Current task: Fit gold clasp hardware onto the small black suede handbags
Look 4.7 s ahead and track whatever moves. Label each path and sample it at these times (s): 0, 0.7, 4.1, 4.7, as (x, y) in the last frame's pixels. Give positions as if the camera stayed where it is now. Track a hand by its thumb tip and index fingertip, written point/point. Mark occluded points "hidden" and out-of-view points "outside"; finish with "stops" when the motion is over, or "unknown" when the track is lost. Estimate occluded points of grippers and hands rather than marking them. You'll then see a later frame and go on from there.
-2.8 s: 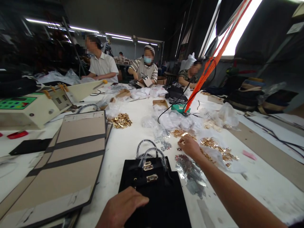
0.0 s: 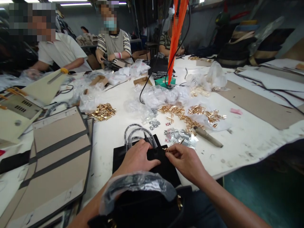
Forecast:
black suede handbag panel: (145, 171) (148, 197) (161, 190) (161, 190)
black suede handbag panel: hidden (134, 154) (129, 171) (120, 189)
small gold clasp fitting: (166, 149) (166, 163) hidden hidden
small gold clasp fitting: hidden hidden (126, 160) (114, 166)
left hand: (157, 160)/(153, 151) (158, 171)/(151, 161) (119, 164)/(117, 159) (96, 169)/(105, 172)
right hand: (168, 153)/(166, 154) (168, 167)/(166, 166) (123, 162)/(130, 156) (112, 171)/(118, 165)

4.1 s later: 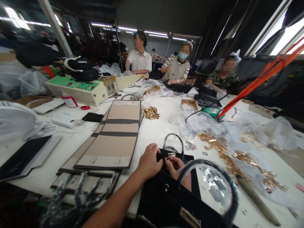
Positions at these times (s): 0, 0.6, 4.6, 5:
black suede handbag panel: (167, 171) (167, 180) (190, 183) (193, 179)
left hand: (160, 159)/(161, 154) (157, 152)/(158, 158) (205, 162)/(205, 155) (196, 171)/(194, 161)

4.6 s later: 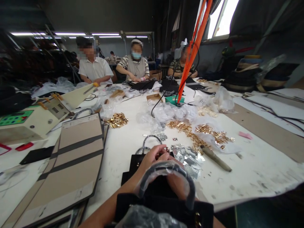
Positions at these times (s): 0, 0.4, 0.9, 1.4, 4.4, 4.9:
black suede handbag panel: (154, 182) (161, 175) (154, 185) (146, 190) hidden hidden
black suede handbag panel: (136, 162) (136, 162) hidden hidden hidden outside
small gold clasp fitting: hidden hidden (170, 157) (168, 164) hidden hidden
left hand: (164, 155)/(165, 147) (165, 165)/(163, 155) (163, 165)/(158, 154) (157, 171)/(155, 158) unknown

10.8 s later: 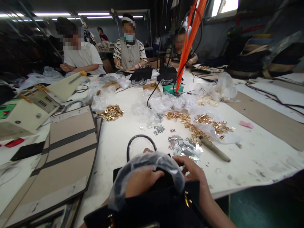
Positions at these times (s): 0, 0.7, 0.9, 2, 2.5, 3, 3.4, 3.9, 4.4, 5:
black suede handbag panel: hidden hidden hidden hidden hidden hidden (151, 215) outside outside (130, 226)
black suede handbag panel: hidden (153, 218) (154, 220) hidden (147, 163) hidden hidden hidden hidden hidden
small gold clasp fitting: hidden hidden hidden hidden hidden hidden (224, 134) (149, 207) (149, 186) (143, 184)
right hand: (175, 165)/(171, 161) (173, 183)/(168, 178) (173, 184)/(168, 179) (181, 159)/(179, 158) (223, 136)/(221, 136) (221, 137)/(222, 138) (224, 135)/(225, 136) (147, 215)/(150, 210) (147, 187)/(151, 180) (142, 184)/(145, 184)

